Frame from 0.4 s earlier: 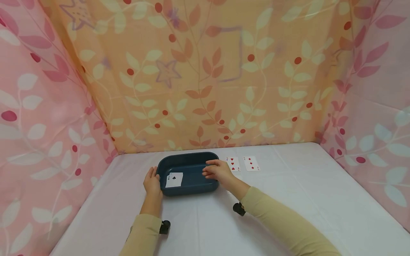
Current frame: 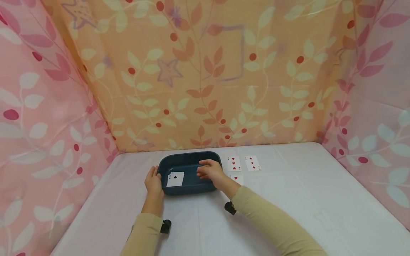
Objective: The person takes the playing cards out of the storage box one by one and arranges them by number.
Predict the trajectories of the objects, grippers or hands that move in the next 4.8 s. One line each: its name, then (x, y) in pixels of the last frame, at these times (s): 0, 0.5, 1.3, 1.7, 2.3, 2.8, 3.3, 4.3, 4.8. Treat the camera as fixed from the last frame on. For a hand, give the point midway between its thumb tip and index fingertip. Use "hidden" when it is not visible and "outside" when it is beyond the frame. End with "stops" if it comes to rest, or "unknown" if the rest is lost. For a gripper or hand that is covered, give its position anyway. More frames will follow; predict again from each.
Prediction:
two of clubs playing card: (176, 179) (176, 179) (174, 180) (175, 180) (178, 176) (185, 170) (196, 169) (215, 171) (224, 172)
right hand: (196, 166) (183, 172) (177, 181) (176, 181) (179, 171) (189, 164) (199, 162) (220, 164) (228, 165)

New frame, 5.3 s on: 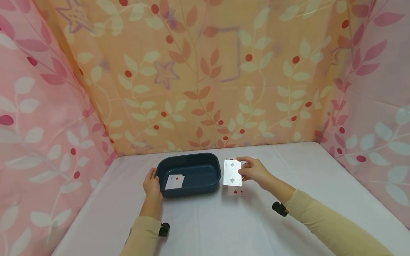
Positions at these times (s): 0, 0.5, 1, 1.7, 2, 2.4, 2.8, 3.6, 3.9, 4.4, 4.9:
two of clubs playing card: (233, 173) (243, 174) (251, 180) (258, 186) stops
right hand: (237, 166) (248, 166) (256, 174) (264, 181) (265, 181) (264, 180) (266, 180) (266, 181) (264, 179) (241, 169) (217, 167)

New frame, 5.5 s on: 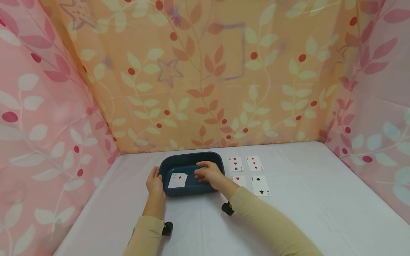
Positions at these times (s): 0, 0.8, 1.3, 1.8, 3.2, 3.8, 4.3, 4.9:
two of diamonds playing card: (178, 180) (178, 180) (177, 182) hidden (189, 174) (204, 168) (211, 169) (218, 172)
right hand: (195, 168) (180, 181) (178, 184) unknown

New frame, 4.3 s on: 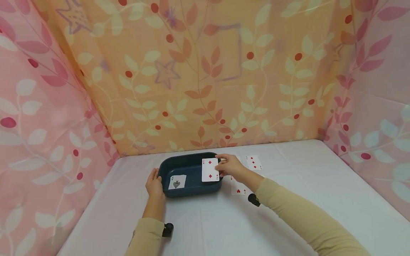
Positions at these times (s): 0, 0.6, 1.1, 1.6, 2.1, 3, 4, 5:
two of diamonds playing card: (210, 169) (217, 172) (225, 174) (233, 173) (245, 175) (265, 178) (282, 182) (281, 181)
right hand: (214, 162) (221, 165) (229, 166) (237, 166) (249, 167) (269, 171) (288, 175) (288, 176)

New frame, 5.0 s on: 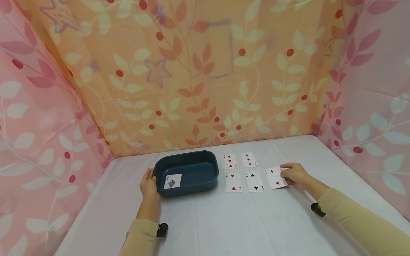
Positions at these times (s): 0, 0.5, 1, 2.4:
right hand: (282, 172) (285, 171) (262, 166) (199, 164)

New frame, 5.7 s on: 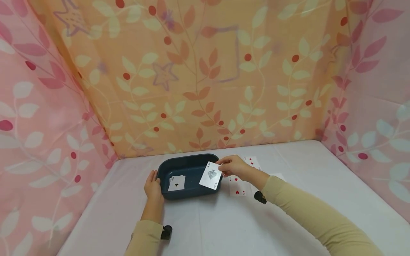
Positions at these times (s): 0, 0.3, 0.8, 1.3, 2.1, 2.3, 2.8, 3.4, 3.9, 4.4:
ace of spades playing card: hidden (220, 180) (232, 189) (239, 201) (241, 209) stops

